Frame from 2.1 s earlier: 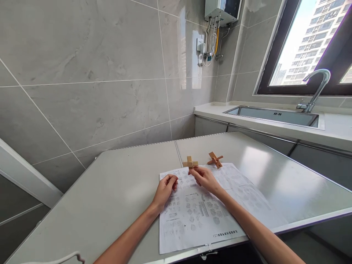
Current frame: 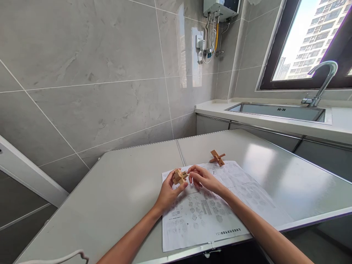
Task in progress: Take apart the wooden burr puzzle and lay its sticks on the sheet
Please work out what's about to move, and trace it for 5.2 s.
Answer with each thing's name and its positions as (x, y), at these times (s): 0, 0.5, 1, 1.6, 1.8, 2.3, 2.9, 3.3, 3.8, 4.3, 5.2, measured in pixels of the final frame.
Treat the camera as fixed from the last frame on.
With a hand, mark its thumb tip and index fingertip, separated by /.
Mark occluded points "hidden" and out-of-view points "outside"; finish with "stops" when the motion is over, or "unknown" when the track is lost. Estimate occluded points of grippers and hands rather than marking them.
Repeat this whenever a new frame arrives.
light wooden burr puzzle: (180, 177) (183, 182) (184, 182) (187, 183) (186, 182) (185, 177) (189, 169) (189, 170) (185, 175) stops
left hand: (187, 183)/(182, 170) (191, 189)/(187, 177) (193, 191)/(188, 176) (190, 191)/(190, 172) (192, 193)/(187, 169) (188, 184)/(182, 169) (176, 177)/(169, 169) (172, 181)/(168, 169) (183, 181)/(183, 178) (184, 182)/(183, 182) (185, 183)/(182, 185)
right hand: (189, 173)/(189, 176) (188, 188)/(191, 192) (187, 189)/(192, 192) (192, 178)/(194, 189) (191, 175)/(189, 186) (192, 172)/(189, 181) (194, 166)/(195, 175) (194, 166)/(195, 176) (192, 172)/(187, 180) (190, 171)/(188, 174) (191, 171)/(192, 174)

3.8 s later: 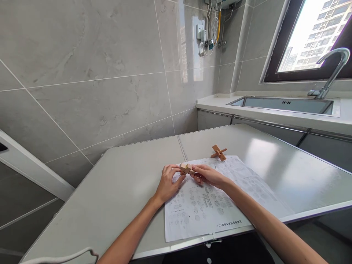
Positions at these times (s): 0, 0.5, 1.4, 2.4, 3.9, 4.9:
left hand: (184, 176)/(184, 173) (185, 177)/(184, 177) (186, 177)/(183, 179) (181, 178)/(177, 182) (185, 184)/(179, 166) (179, 176)/(177, 165)
right hand: (192, 166)/(188, 174) (191, 165)/(188, 168) (192, 166)/(193, 168) (193, 173)/(197, 176) (186, 179)/(187, 178) (190, 173)/(188, 175)

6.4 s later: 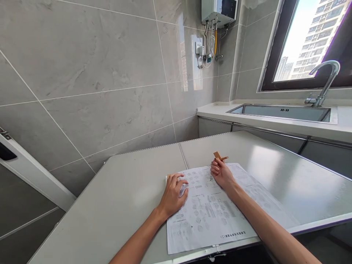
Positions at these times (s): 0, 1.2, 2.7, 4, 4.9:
brown wooden cross puzzle: (219, 159) (190, 183) (190, 186) stops
left hand: (186, 189)/(189, 185) (195, 197)/(190, 177) stops
right hand: (216, 158)/(218, 161) (195, 182)/(203, 189) (191, 180)/(193, 186) (192, 181)/(190, 190) (192, 181)/(191, 189)

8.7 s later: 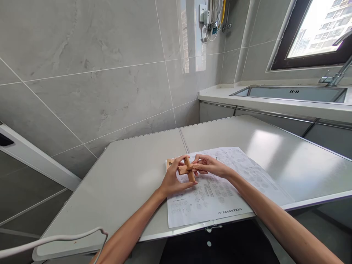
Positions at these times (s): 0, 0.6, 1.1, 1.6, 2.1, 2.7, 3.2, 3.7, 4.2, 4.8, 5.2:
brown wooden cross puzzle: (188, 169) (187, 168) (184, 165) (184, 165) (184, 168) (194, 147) (192, 149) (191, 150) (187, 156) (187, 164) (190, 161)
brown slotted wooden slat: hidden hidden hidden hidden (178, 161) (182, 163) (188, 172) (183, 161) (181, 164) stops
brown slotted wooden slat: hidden hidden hidden hidden hidden (194, 147) (192, 149) (191, 150) (187, 156) (185, 164) (185, 164)
left hand: (197, 184)/(189, 157) (194, 182)/(186, 157) (190, 173)/(178, 151) (188, 170)/(179, 153) (183, 163)/(175, 152) (188, 172)/(178, 155) (192, 181)/(192, 166) (186, 172)/(192, 167) (189, 171)/(177, 151) (191, 175)/(181, 153) (191, 174)/(181, 153)
right hand: (194, 166)/(197, 167) (195, 164)/(195, 166) (193, 161)/(192, 162) (192, 162)/(191, 163) (191, 165)/(190, 166) (202, 146)/(201, 148) (200, 148)/(199, 150) (199, 149)/(198, 151) (196, 153)/(195, 155) (193, 158)/(192, 160) (194, 155)/(193, 158)

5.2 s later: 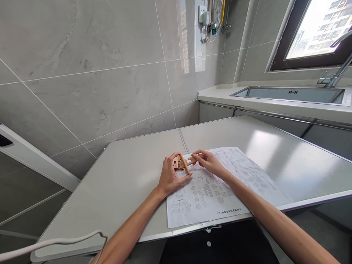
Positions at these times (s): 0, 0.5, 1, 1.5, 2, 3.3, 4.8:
brown wooden cross puzzle: (189, 161) (191, 160) (191, 160) (190, 159) (190, 159) (192, 155) (189, 170)
brown slotted wooden slat: (184, 164) (184, 164) (184, 164) (183, 164) (183, 164) (179, 162) (190, 171)
left hand: (190, 175)/(180, 154) (190, 173)/(179, 154) (190, 174)/(180, 155) (190, 173)/(179, 153) (190, 172)/(179, 154) (187, 169)/(176, 152) (195, 185)/(190, 160)
right hand: (193, 155)/(192, 158) (195, 152)/(193, 154) (196, 151)/(193, 154) (195, 152)/(193, 154) (196, 151)/(193, 154) (200, 148)/(197, 152) (191, 159)/(194, 164)

